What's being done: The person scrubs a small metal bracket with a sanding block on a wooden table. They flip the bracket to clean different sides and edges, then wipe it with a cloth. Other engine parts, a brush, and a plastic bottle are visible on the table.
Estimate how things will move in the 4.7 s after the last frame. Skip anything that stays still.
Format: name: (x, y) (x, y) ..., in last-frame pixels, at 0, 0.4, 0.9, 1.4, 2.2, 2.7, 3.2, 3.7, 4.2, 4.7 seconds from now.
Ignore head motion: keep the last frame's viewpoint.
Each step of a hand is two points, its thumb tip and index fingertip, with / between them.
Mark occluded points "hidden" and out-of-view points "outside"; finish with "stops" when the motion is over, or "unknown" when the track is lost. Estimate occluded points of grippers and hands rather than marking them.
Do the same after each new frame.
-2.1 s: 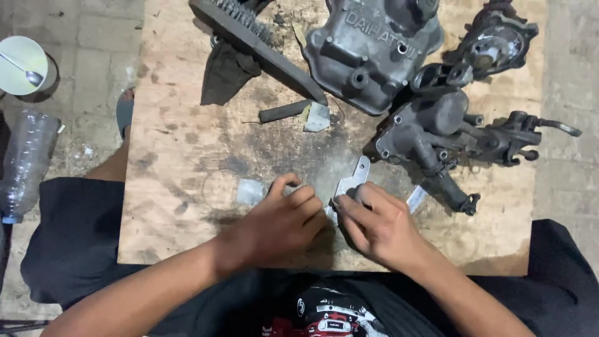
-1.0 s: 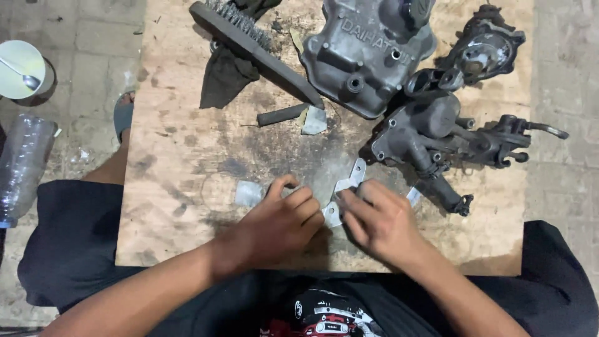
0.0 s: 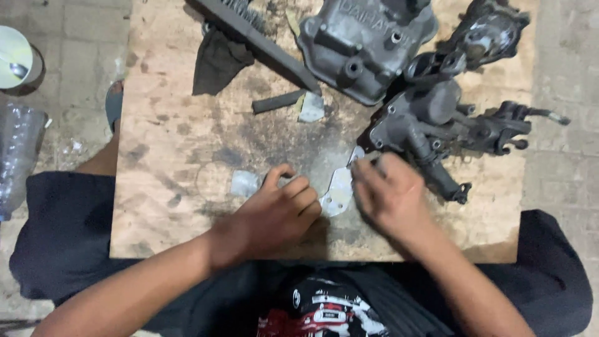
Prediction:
small dark folded sandpaper: (356, 164) (337, 184) (335, 182) (344, 178) (336, 179) (351, 166) (351, 169) (326, 192) (351, 162) (352, 163)
right hand: (358, 178)/(358, 165) (341, 196)/(337, 186) (337, 195)/(336, 187) (346, 189)/(344, 187) (340, 188)/(343, 200) (355, 176)/(352, 176) (357, 177)/(359, 185) (336, 199)/(332, 198) (354, 176)/(352, 174) (355, 174)/(359, 184)

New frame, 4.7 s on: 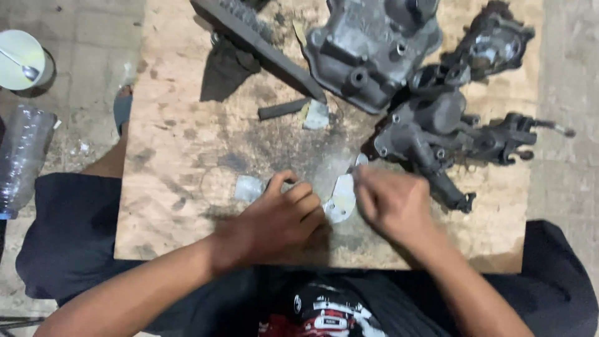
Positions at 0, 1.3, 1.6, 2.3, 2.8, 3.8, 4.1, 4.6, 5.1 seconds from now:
small dark folded sandpaper: (356, 170) (337, 192) (333, 196) (351, 176) (339, 190) (353, 173) (349, 179) (353, 174) (348, 185)
left hand: (320, 220)/(317, 214) (316, 223)/(313, 217) (318, 224)/(315, 215) (330, 232)/(313, 221) (329, 231)/(316, 218) (324, 229)/(316, 219) (323, 235)/(314, 220) (326, 234)/(309, 220) (320, 233)/(312, 220)
right hand: (359, 182)/(362, 191) (350, 196)/(341, 189) (346, 200)/(344, 198) (362, 177)/(353, 183) (350, 195)/(343, 197) (364, 181)/(358, 178) (364, 183)/(355, 186) (366, 186)/(360, 173) (371, 189)/(351, 187)

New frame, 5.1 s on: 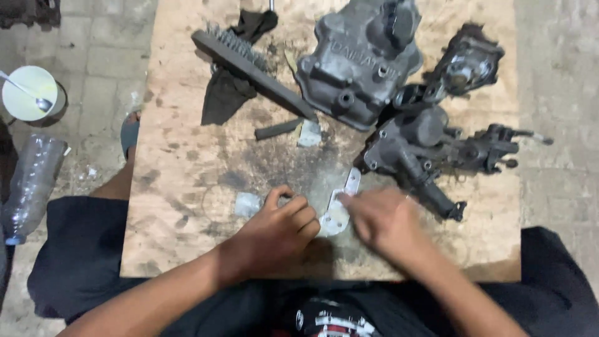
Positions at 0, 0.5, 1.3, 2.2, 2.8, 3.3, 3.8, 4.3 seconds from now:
small dark folded sandpaper: (340, 198) (334, 210) (365, 195) (364, 192) (359, 191) (334, 200) (327, 205) (328, 206)
left hand: (315, 244)/(306, 231) (309, 233)/(310, 228) (339, 256)/(344, 199) (335, 249)/(329, 205) (333, 249)/(327, 207) (311, 231)/(313, 219) (319, 227)/(313, 228) (318, 226)/(309, 230)
right hand: (361, 200)/(342, 199) (345, 218)/(338, 210) (373, 204)/(374, 197) (368, 203)/(368, 189) (359, 199)/(359, 190) (337, 207)/(337, 210) (330, 211)/(327, 207) (330, 211)/(331, 210)

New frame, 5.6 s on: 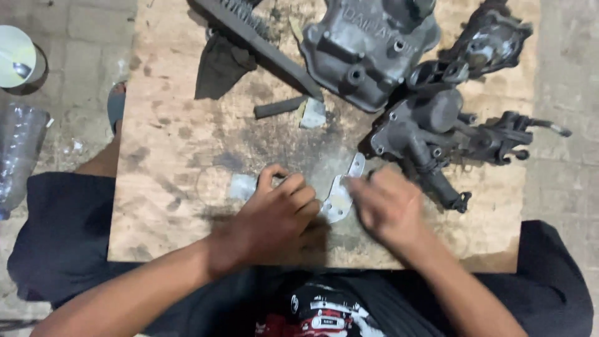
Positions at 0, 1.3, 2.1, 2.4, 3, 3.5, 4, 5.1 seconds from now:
small dark folded sandpaper: (346, 182) (347, 180) (332, 197) (347, 179) (344, 166) (345, 170) (341, 180) (329, 185)
right hand: (356, 188)/(347, 185) (357, 185)/(361, 193) (346, 194)/(356, 210) (358, 189)/(363, 196) (355, 181)/(369, 192) (353, 181)/(369, 192) (348, 193)/(356, 198) (341, 195)/(348, 202)

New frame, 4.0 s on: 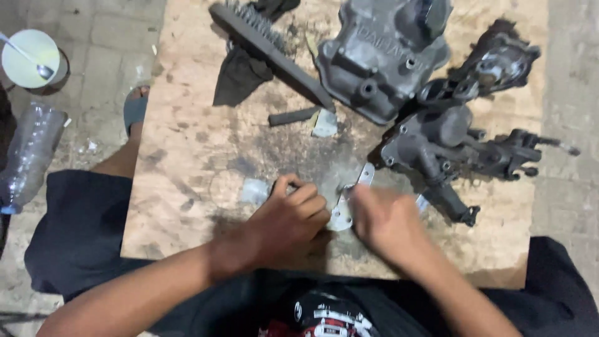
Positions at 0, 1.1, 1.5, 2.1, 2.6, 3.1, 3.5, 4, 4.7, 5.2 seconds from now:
small dark folded sandpaper: (348, 191) (337, 196) (351, 183) (339, 203) (351, 190) (352, 186) (334, 210) (340, 205) (350, 199) (336, 212)
left hand: (334, 231)/(315, 222) (331, 226)/(316, 223) (334, 228)/(315, 227) (327, 239)/(319, 226) (335, 231)/(318, 226) (331, 232)/(319, 227) (328, 240)/(319, 227) (329, 246)/(319, 228) (328, 239)/(317, 224) (329, 247)/(319, 229)
right hand: (355, 204)/(363, 209) (348, 206)/(355, 213) (355, 197)/(361, 207) (352, 215)/(350, 210) (361, 200)/(367, 208) (365, 195)/(372, 208) (348, 217)/(350, 221) (359, 208)/(359, 210) (360, 208)/(362, 211) (348, 220)/(352, 225)

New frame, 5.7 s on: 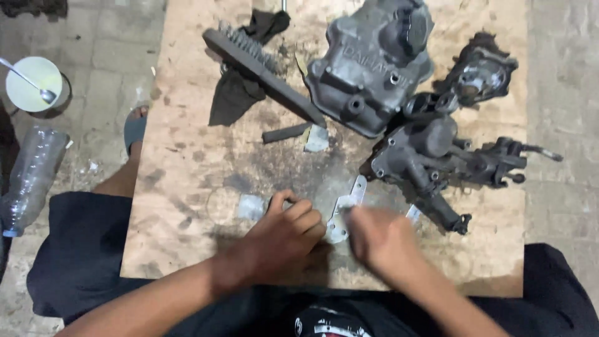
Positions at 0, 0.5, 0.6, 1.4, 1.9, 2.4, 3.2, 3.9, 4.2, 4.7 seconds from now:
small dark folded sandpaper: (345, 212) (353, 201) (333, 223) (331, 224) (342, 205) (352, 191) (345, 197) (352, 197) (354, 229) (358, 263)
left hand: (328, 253)/(316, 239) (320, 254)/(311, 241) (319, 251)/(313, 237) (323, 259)/(312, 239) (333, 249)/(311, 237) (322, 239)/(310, 237) (328, 266)/(312, 242) (323, 244)/(309, 238) (320, 260)/(312, 237) (320, 251)/(311, 235)
right hand: (359, 226)/(358, 227) (359, 205)/(368, 215) (344, 231)/(350, 239) (346, 235)/(340, 224) (348, 222)/(354, 224) (360, 203)/(367, 214) (356, 212)/(359, 209) (360, 209)/(365, 212) (359, 238)/(348, 194) (367, 267)/(350, 208)

